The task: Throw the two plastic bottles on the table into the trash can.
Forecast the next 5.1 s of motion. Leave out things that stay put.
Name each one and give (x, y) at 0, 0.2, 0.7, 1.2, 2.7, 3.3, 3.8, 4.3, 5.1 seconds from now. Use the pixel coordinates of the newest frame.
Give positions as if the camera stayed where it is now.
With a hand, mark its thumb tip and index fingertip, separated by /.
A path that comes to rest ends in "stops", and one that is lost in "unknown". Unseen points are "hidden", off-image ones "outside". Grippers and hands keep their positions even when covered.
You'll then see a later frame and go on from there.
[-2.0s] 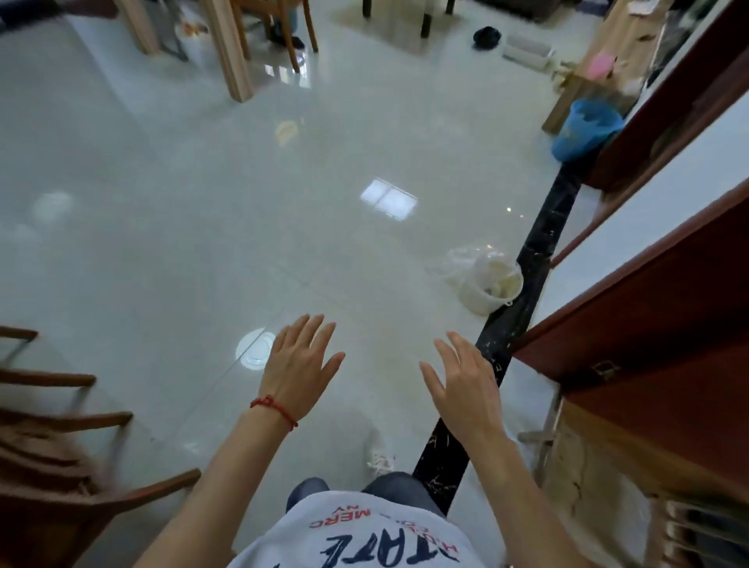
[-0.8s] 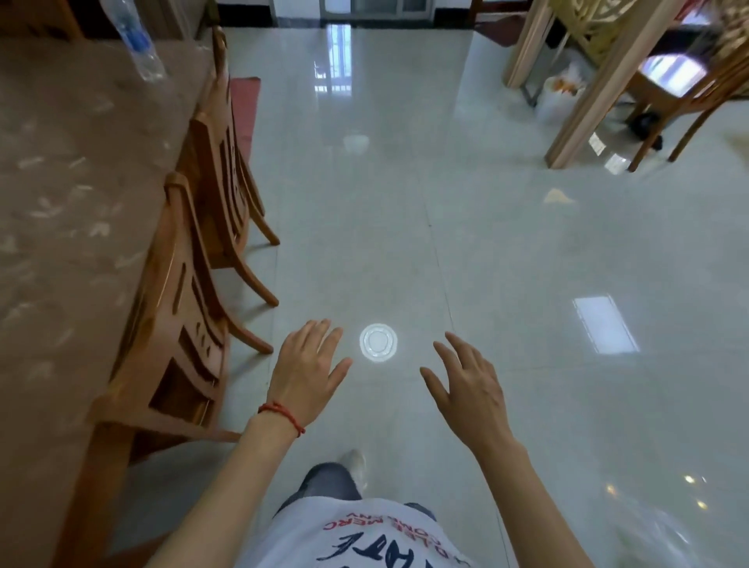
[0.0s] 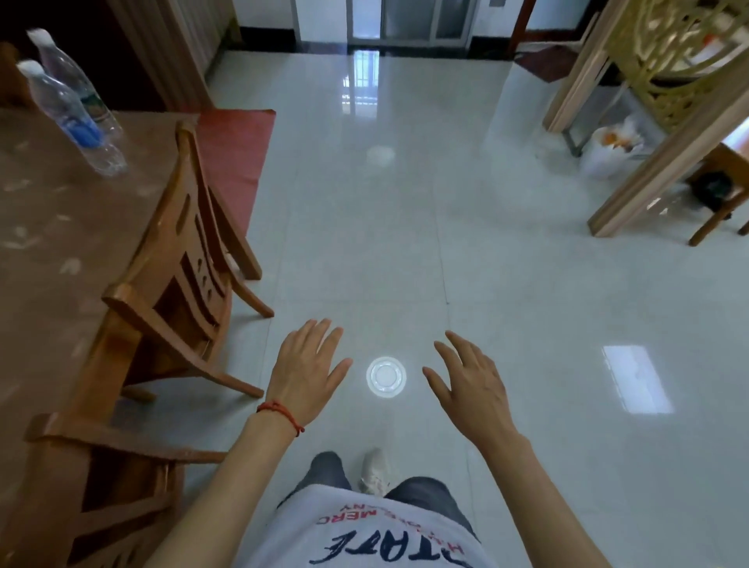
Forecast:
left hand: (350, 345)/(332, 344) (356, 286)/(338, 293) (349, 153)/(338, 171) (344, 92)/(333, 115) (192, 81)/(187, 114) (121, 85)/(121, 125) (112, 117)/(123, 108) (81, 109)/(64, 94) (67, 99)/(39, 105)
right hand: (429, 367)/(439, 352) (427, 304)/(437, 294) (403, 161)/(413, 168) (394, 97)/(399, 103) (228, 63)/(227, 73) (146, 59)/(140, 73) (114, 62)/(99, 66) (91, 56)/(71, 54) (55, 57)/(46, 61)

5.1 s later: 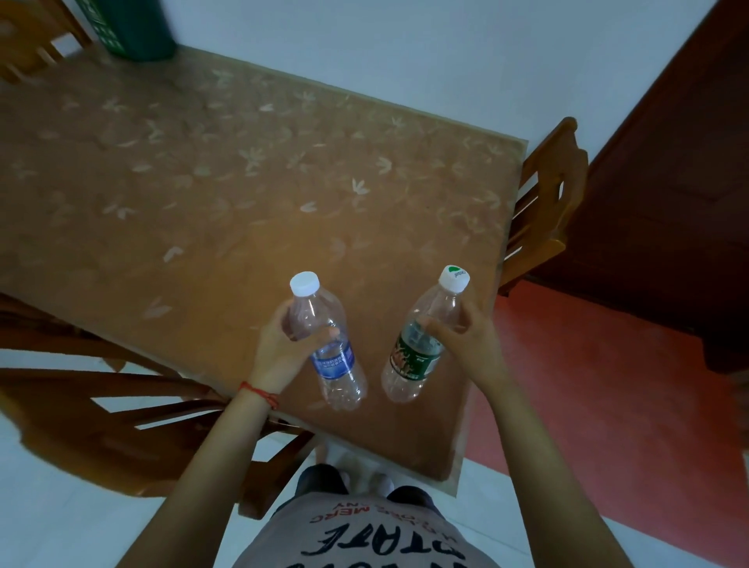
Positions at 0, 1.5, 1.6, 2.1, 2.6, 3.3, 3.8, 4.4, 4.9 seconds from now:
clear plastic bottle with blue label: (328, 344) outside outside outside outside outside outside outside outside
clear plastic bottle with green label: (423, 340) (159, 563) outside outside outside outside outside outside outside
left hand: (334, 332)/(318, 302) outside outside outside outside outside outside outside outside
right hand: (418, 318)/(431, 304) outside outside outside outside outside outside outside outside

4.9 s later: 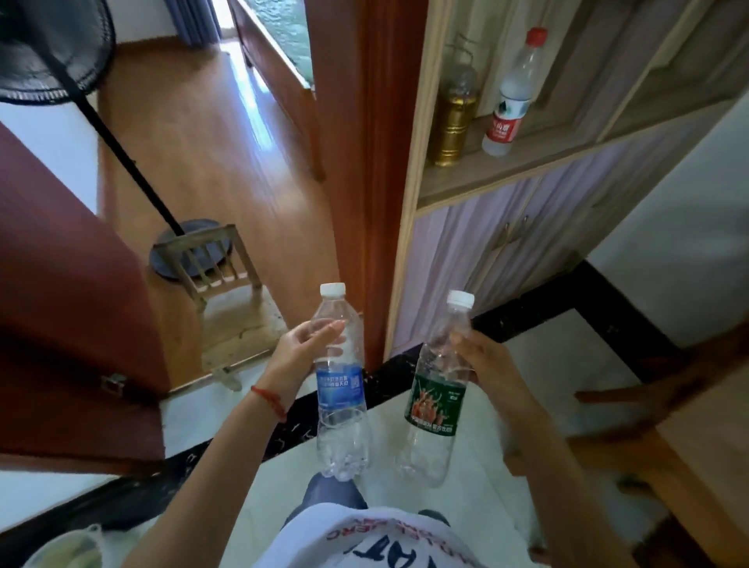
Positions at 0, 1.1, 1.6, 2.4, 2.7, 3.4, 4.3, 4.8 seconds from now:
clear plastic bottle with blue label: (339, 382) (512, 323) (628, 270) (716, 172) outside outside outside outside
clear plastic bottle with green label: (438, 391) (601, 386) (740, 305) outside outside outside outside outside
left hand: (341, 325)/(343, 323) (549, 293)/(550, 297) (662, 242)/(665, 243) outside outside outside outside outside
right hand: (447, 336)/(436, 338) (648, 385)/(620, 383) outside/(733, 309) outside outside outside outside outside

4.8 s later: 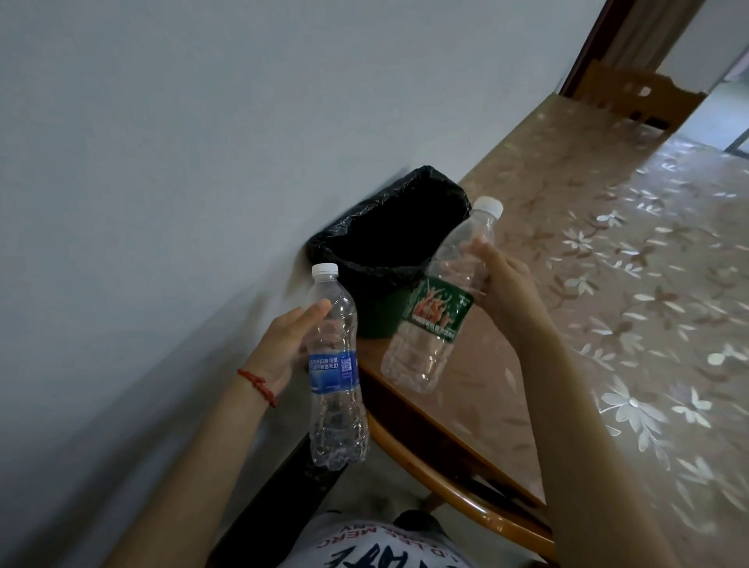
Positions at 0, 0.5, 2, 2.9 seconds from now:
clear plastic bottle with blue label: (334, 368) (336, 355) (352, 272) (368, 242)
clear plastic bottle with green label: (442, 299) (437, 185) (416, 240) (416, 240)
left hand: (329, 302)/(338, 312) (328, 289)/(336, 299) (311, 208)/(317, 223) (349, 237)/(322, 243)
right hand: (471, 239)/(452, 251) (478, 132)/(462, 159) (412, 371)/(421, 360) (418, 384)/(424, 375)

